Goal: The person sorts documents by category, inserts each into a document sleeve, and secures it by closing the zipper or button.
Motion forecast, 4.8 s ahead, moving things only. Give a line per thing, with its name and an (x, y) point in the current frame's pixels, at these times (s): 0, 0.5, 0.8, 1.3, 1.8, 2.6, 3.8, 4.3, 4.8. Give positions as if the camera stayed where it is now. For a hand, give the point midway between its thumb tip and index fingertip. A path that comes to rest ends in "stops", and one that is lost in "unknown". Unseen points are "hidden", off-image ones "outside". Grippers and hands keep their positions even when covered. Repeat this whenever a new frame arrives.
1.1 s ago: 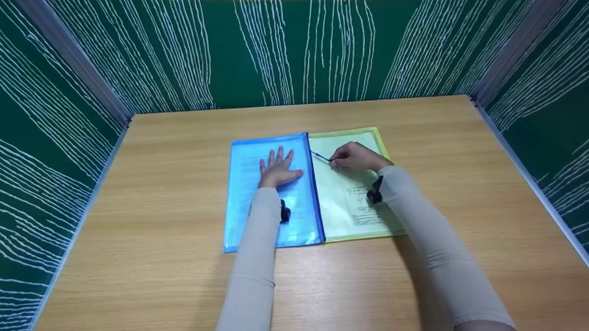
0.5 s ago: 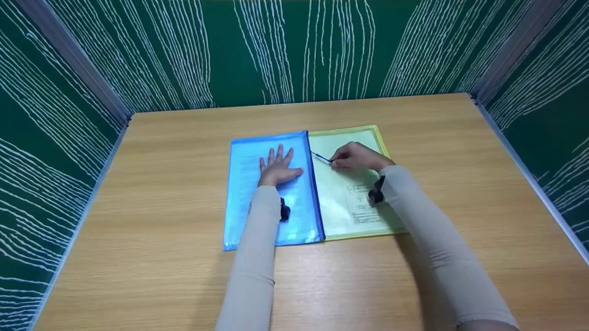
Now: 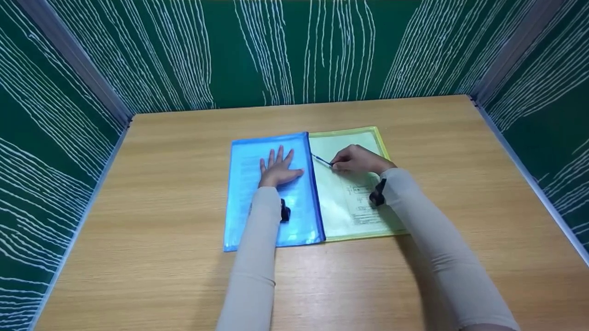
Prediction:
blue document sleeve's zipper pull: (322, 160) (323, 164) (323, 166) (324, 169) (325, 172) (327, 180) (328, 191) (330, 197) (331, 201)
right hand: (344, 166) (346, 169) (346, 171) (347, 174) (347, 178) (350, 185) (353, 195) (355, 202) (356, 206)

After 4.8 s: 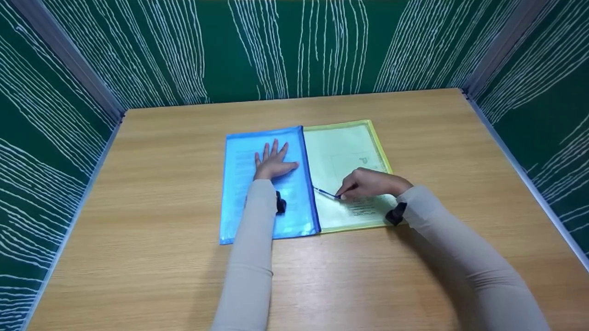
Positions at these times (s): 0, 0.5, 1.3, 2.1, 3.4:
blue document sleeve's zipper pull: (326, 193) (327, 198) (327, 202) (332, 220) hidden
right hand: (351, 197) (352, 202) (354, 209) (360, 224) unknown

